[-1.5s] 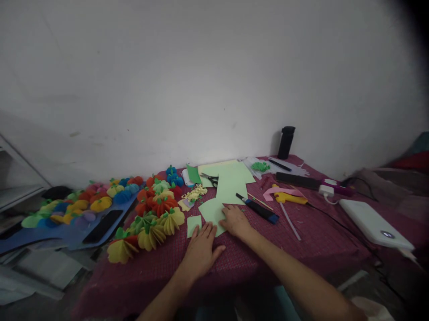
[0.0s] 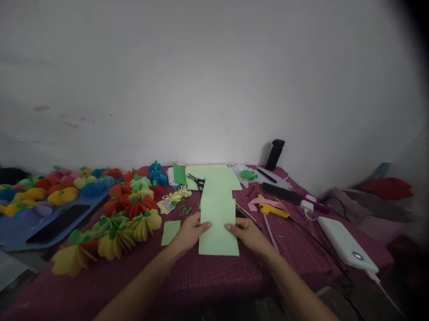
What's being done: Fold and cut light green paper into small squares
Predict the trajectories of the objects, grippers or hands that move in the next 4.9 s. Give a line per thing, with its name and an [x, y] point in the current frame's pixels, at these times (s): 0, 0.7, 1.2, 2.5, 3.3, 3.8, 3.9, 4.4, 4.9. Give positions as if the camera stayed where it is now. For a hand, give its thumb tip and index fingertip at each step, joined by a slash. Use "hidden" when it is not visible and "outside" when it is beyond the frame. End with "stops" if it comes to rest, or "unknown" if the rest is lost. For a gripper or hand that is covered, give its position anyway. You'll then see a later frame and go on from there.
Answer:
light green paper sheet: [219, 226] [220, 235] [223, 244] [219, 237] [218, 242] [218, 247] [219, 247] [220, 245] [223, 252]
left hand: [214, 224]/[215, 217] [208, 225]/[214, 227] [208, 233]/[213, 235] [210, 228]/[210, 219] [213, 233]/[212, 235] [218, 236]/[214, 245] [221, 237]/[214, 245] [221, 231]/[219, 238] [226, 236]/[222, 245]
right hand: [229, 227]/[223, 229] [229, 229]/[226, 234] [233, 230]/[230, 231] [229, 233]/[230, 236] [227, 237]/[230, 239] [226, 240]/[229, 242] [227, 241]/[229, 243] [228, 237]/[230, 240] [227, 233]/[227, 237]

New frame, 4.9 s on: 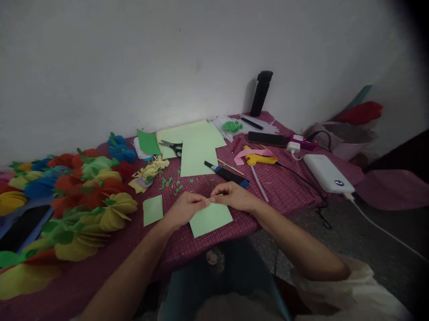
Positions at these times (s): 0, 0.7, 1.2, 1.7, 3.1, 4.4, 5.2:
light green paper sheet: [210, 218] [205, 221] [215, 221] [211, 235] [218, 224] [207, 227] [204, 214]
left hand: [211, 202]/[209, 211] [206, 205]/[201, 215] [200, 214]/[201, 224] [209, 215]/[207, 225] [190, 217]/[193, 224] unknown
right hand: [212, 199]/[212, 202] [207, 202]/[206, 203] [216, 203]/[217, 205] [211, 212]/[212, 213] [224, 205]/[225, 208] [222, 211]/[225, 215] [222, 203]/[223, 208]

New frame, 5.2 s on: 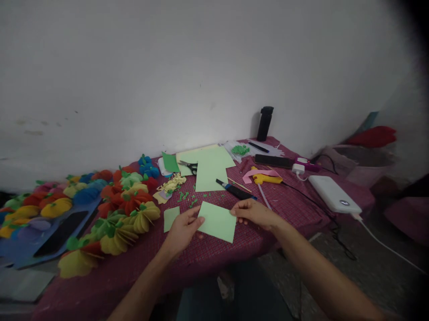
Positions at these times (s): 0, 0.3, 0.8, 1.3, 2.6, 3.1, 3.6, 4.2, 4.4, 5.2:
blue and black utility knife: [238, 192] [238, 192] [238, 192] [238, 192] [238, 192] [238, 192] [238, 192] [237, 194] [242, 204] [250, 241]
left hand: [206, 217]/[204, 206] [202, 209]/[200, 198] [197, 209]/[200, 196] [216, 228]/[224, 219] [205, 235]/[219, 216] [208, 230]/[219, 218] [213, 235]/[220, 220] [212, 225]/[220, 222] [211, 226]/[219, 222] [224, 229]/[227, 212]
right hand: [232, 213]/[233, 218] [227, 221]/[235, 231] [233, 212]/[235, 217] [223, 216]/[219, 212] [224, 230]/[218, 222] [226, 230]/[222, 227] unknown

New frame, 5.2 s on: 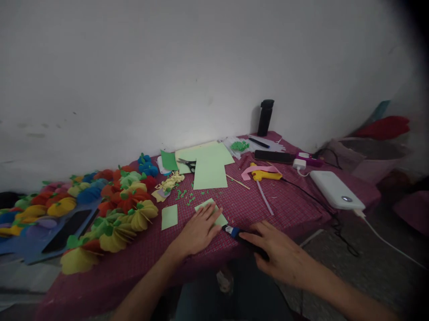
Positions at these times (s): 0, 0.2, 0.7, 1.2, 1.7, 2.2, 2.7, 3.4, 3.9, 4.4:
blue and black utility knife: [244, 239] [245, 238] [249, 236] [246, 232] [246, 230] [238, 226] [240, 223] [236, 220] [233, 216] [234, 215]
right hand: [263, 253]/[240, 235] [264, 252]/[241, 233] [268, 248]/[244, 230] [262, 245]/[240, 228] [261, 241]/[241, 224] [251, 235]/[233, 220] [254, 234]/[236, 219] [248, 229]/[233, 215] [243, 225]/[229, 212] [244, 222]/[230, 210]

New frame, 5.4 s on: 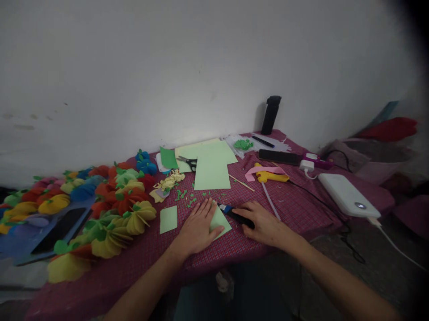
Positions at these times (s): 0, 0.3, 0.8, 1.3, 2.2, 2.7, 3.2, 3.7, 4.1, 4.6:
light green paper sheet: [217, 220] [217, 221] [213, 222] [213, 220] [211, 194] [214, 202] [212, 202] [209, 200] [209, 200] [207, 204]
blue and black utility knife: [236, 215] [240, 207] [234, 191] stops
left hand: [223, 229]/[219, 204] [222, 226]/[219, 202] [201, 232]/[209, 220] [205, 240]/[211, 225] [207, 195]/[209, 197] [206, 198]/[210, 194] [205, 197]/[203, 189] [206, 196]/[200, 184] [208, 196]/[201, 185] [209, 199]/[210, 202]
right hand: [246, 224]/[232, 210] [250, 218]/[238, 204] [230, 205]/[228, 197] [215, 212]/[214, 201] [216, 194]/[214, 197] [221, 195]/[216, 194] [221, 196]/[214, 195] [216, 198]/[222, 206] [217, 197]/[222, 206] [215, 201]/[220, 209]

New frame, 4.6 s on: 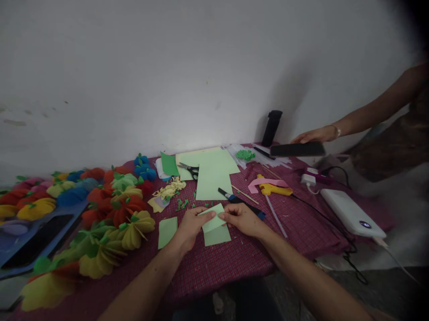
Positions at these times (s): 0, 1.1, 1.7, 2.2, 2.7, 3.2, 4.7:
light green paper sheet: [212, 218] [221, 221] [222, 224] [226, 213] [218, 211] [218, 212] [215, 216]
left hand: [216, 212]/[215, 214] [219, 213]/[220, 218] [221, 214]/[222, 220] [208, 206]/[212, 211] [213, 208]/[215, 215] [213, 207]/[214, 216] [209, 206]/[213, 211]
right hand: [221, 215]/[226, 223] [227, 206]/[227, 212] [224, 213]/[226, 216] [232, 203]/[234, 206] [227, 209]/[231, 217] [227, 209]/[232, 218] [224, 215]/[231, 223]

